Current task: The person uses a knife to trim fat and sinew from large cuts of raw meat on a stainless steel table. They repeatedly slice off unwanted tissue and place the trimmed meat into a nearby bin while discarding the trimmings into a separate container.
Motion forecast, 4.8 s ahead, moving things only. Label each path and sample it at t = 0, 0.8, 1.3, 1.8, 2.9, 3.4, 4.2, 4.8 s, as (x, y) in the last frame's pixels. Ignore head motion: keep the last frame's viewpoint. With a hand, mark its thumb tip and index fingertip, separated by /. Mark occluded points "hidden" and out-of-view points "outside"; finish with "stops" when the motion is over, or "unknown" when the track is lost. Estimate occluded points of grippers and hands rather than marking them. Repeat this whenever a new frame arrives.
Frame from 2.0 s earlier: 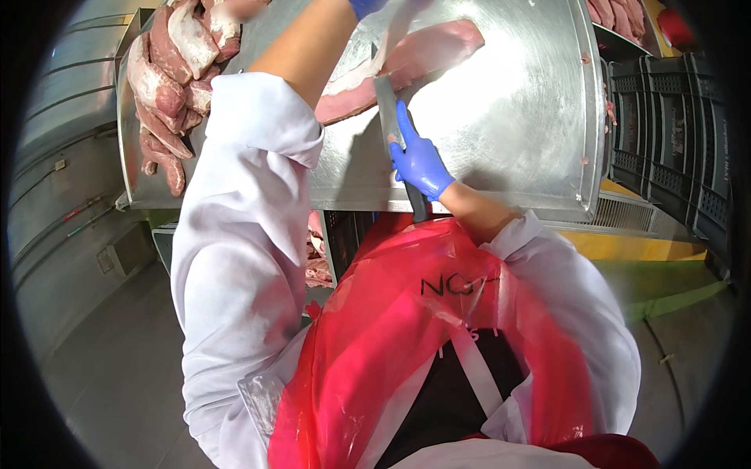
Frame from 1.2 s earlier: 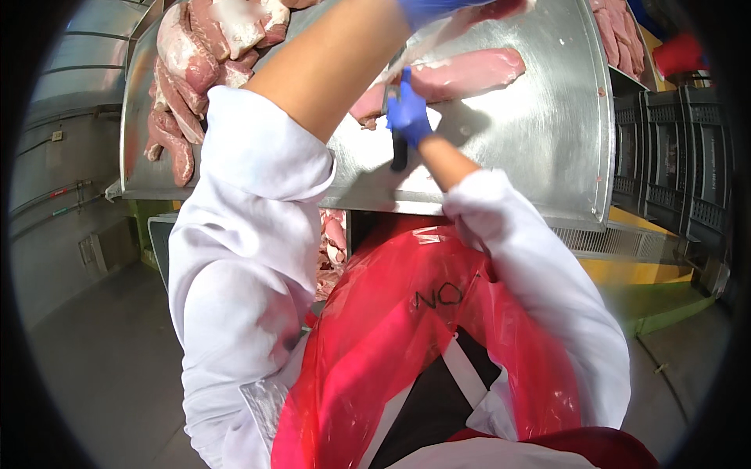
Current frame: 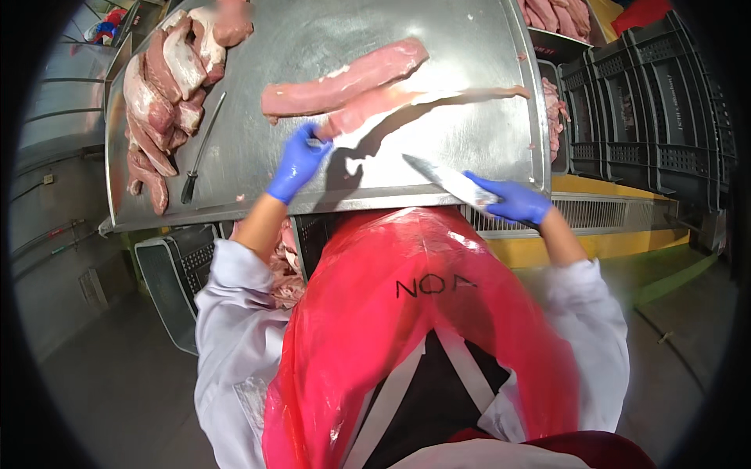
large black-handled knife: (464, 189) (431, 131) (502, 72) (471, 49) (601, 160) (442, 77) (393, 85) (429, 138)
long slender pork loin: (346, 86) (346, 86) (346, 86) (346, 86) (346, 86) (355, 84) (363, 102) (368, 100)
long strip of fat and sinew: (399, 100) (447, 109) (234, 227) hidden hidden hidden hidden hidden
short flat strip of meat trimming: hidden hidden (441, 110) (441, 110) (575, 68) hidden hidden hidden
left hand: (327, 137)/(318, 119) (369, 131)/(365, 123) (247, 232)/(236, 228) (277, 229)/(264, 223) (535, 55)/(521, 36) (317, 125)/(298, 123) (329, 151)/(319, 141) (366, 84)/(357, 85)
right hand: (483, 207)/(466, 171) (458, 148)/(435, 124) (501, 85)/(520, 69) (467, 72)/(487, 44) (589, 176)/(606, 168) (440, 97)/(449, 73) (397, 100)/(398, 70) (427, 166)/(438, 121)

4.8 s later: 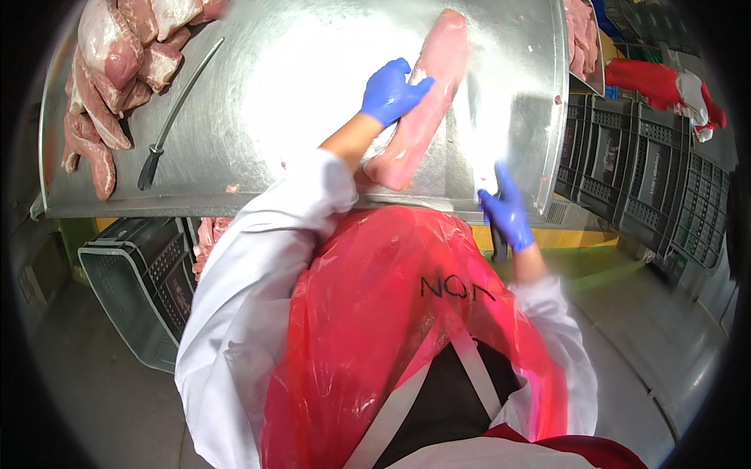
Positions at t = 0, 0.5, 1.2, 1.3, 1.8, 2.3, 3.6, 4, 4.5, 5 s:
large black-handled knife: (485, 164) (427, 91) (424, 160) (440, 143) (451, 61) (513, 108) (456, 152) (471, 159) (477, 69) (524, 184)
long slender pork loin: (425, 103) (420, 108) (426, 103) (426, 103) (434, 102) (468, 96) (488, 87) (496, 88) (501, 87) hidden
thin sliver of sinew: hidden (409, 87) (349, 98) (277, 167) hidden hidden hidden hidden hidden hidden
small scrap of fat: hidden hidden hidden hidden hidden hidden (424, 107) (299, 154) hidden hidden
left hand: (416, 78)/(397, 72) (413, 70)/(409, 76) (329, 113)/(325, 101) (256, 186)/(254, 174) (388, 156)/(363, 134) (440, 55)/(437, 46) (417, 103)/(412, 103) (296, 156)/(292, 156) (458, 113)/(451, 82) (422, 63)/(407, 33)
right hand: (480, 192)/(495, 150) (430, 110)/(436, 79) (449, 185)/(436, 143) (459, 172)/(451, 130) (453, 75)/(457, 42) (505, 123)/(523, 96) (464, 171)/(458, 136) (486, 186)/(483, 145) (484, 98)/(485, 69) (518, 206)/(537, 181)

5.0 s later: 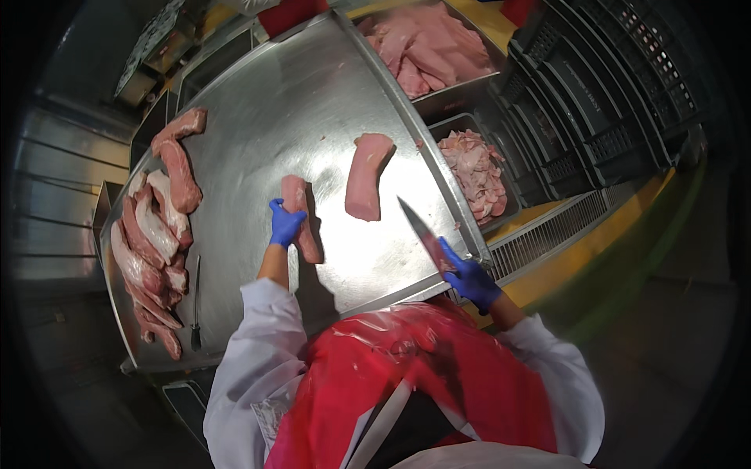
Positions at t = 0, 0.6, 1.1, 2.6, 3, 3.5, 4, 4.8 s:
large black-handled knife: (434, 250) (492, 233) (490, 227) (359, 207) (357, 196) (363, 199) (405, 205) (385, 205)
wide half of trimmed pork loin: (366, 176) (366, 176) (380, 127) hidden hidden hidden hidden hidden
thick pork loin with fatty underside: (180, 176) (180, 176) (180, 176) (180, 176) (180, 176) (184, 174) (259, 204) (355, 220)
left hand: (306, 211)/(286, 197) (385, 107)/(350, 86) (383, 117)/(367, 108) (250, 359)/(237, 356) (193, 217)/(189, 203) (215, 198)/(211, 190) (281, 223)/(258, 193) (206, 332)/(192, 334)
right hand: (445, 272)/(446, 236) (494, 262)/(505, 229) (494, 259)/(502, 228) (374, 224)/(369, 191) (363, 219)/(365, 187) (364, 222)/(370, 190) (401, 217)/(405, 207) (392, 242)/(393, 221)

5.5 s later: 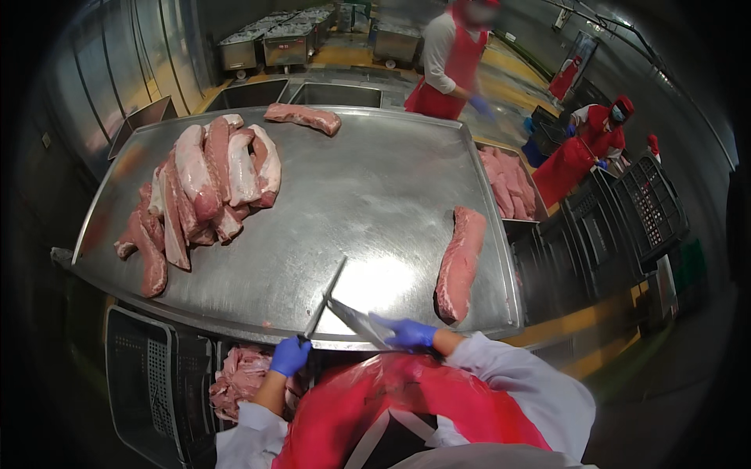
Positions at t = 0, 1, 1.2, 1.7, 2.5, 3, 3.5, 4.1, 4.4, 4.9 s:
large black-handled knife: (373, 331) (299, 273) (335, 320) (414, 271) (491, 250) (500, 259) (478, 240) (480, 249) (468, 253) (460, 265)
black-handled honing steel: (323, 305) (321, 331) (319, 307) (389, 302) (283, 281) (291, 276) stops
thick pork loin with fatty underside: (460, 265) (460, 265) (460, 265) (460, 265) (460, 265) (451, 246) (459, 246) (453, 250) (442, 252) (442, 252)
left hand: (309, 344)/(301, 345) (319, 360)/(322, 372) (313, 346)/(323, 357) (336, 355)/(331, 350) (281, 312)/(273, 317) (447, 222)/(431, 220) (458, 227)/(450, 226) (462, 226)/(453, 223) (452, 218)/(447, 216) (456, 207)/(456, 209)
right hand: (389, 341)/(373, 314) (314, 297)/(308, 266) (332, 348)/(309, 326) (436, 308)/(435, 305) (487, 261)/(481, 268) (497, 268)/(493, 272) (479, 239)/(480, 231) (485, 256)/(477, 237) (477, 261)/(469, 244) (465, 270)/(456, 254)

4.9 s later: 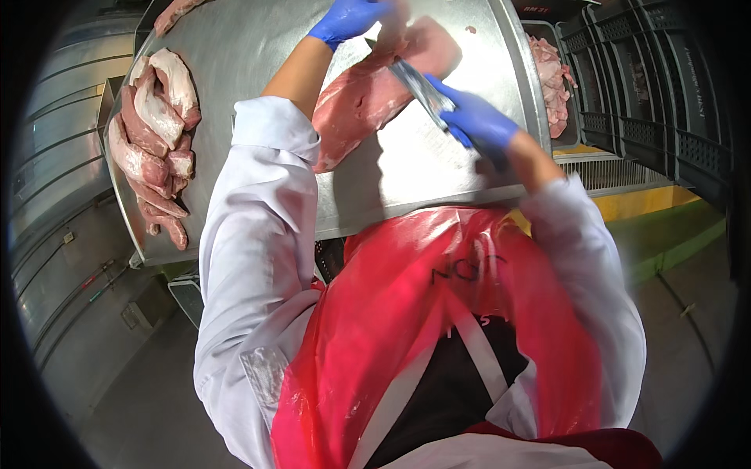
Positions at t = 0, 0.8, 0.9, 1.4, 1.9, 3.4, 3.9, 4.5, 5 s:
large black-handled knife: (429, 97) (374, 105) (366, 117) (347, 156) (314, 191) (326, 79) (345, 72) (382, 48) (388, 109)
thick pork loin with fatty underside: (381, 91) (348, 105) (338, 108) (252, 181) (276, 196) (276, 196) (276, 196) (336, 153) (345, 145)
long pink strip of meat: (393, 26) (332, 56) (314, 69) (226, 145) (154, 253) hidden hidden hidden hidden
left hand: (391, 5)/(395, 7) outside outside (111, 60)/(123, 27) (80, 332)/(73, 326) (315, 139)/(314, 142) (295, 161)/(296, 161) (348, 75)/(345, 85) (339, 85)/(342, 88)
right hand: (435, 109)/(423, 76) (389, 123)/(376, 92) (373, 126)/(361, 95) (350, 164)/(336, 134) (313, 195)/(297, 176) (356, 79)/(325, 66) (371, 75)/(339, 57) (402, 66)/(376, 27) (410, 111)/(374, 91)

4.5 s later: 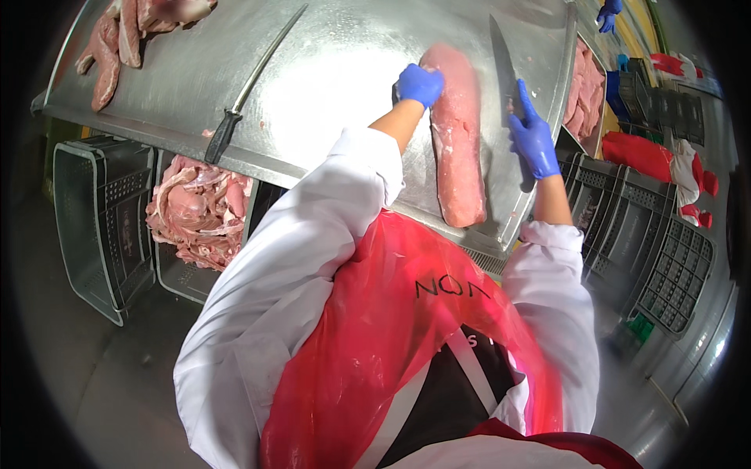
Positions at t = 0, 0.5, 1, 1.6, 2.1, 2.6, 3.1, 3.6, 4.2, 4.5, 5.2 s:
large black-handled knife: (510, 96) (456, 127) (459, 115) (460, 154) (502, 201) (461, 217) (460, 224) (461, 227) (513, 230) (525, 238) (523, 248)
thick pork loin with fatty underside: (455, 135) (458, 134) (461, 141) (460, 141) (459, 145) (459, 145) (459, 145) (459, 145) (459, 145) (460, 147) (452, 105)
thin ragged strip of meat and sinew: hidden (425, 83) (436, 93) (427, 94) (407, 129) (413, 139) (408, 152) (419, 192) hidden hidden hidden
left hand: (440, 76)/(420, 77) (424, 75)/(423, 79) (447, 69)/(441, 74) (430, 56)/(426, 56) (409, 125)/(403, 103) (416, 155)/(425, 151) (409, 166)/(416, 162) (401, 186)/(405, 181) (281, 187)/(269, 162) (455, 186)/(483, 176) (435, 58)/(442, 48)
right hand: (512, 118)/(521, 83) (470, 141)/(460, 107) (469, 129)/(456, 95) (475, 178)/(467, 144) (500, 232)/(511, 198) (474, 245)/(468, 210) (470, 258)/(471, 227) (472, 252)/(469, 220) (508, 252)/(526, 227) (511, 260)/(535, 242) (511, 262)/(531, 251)

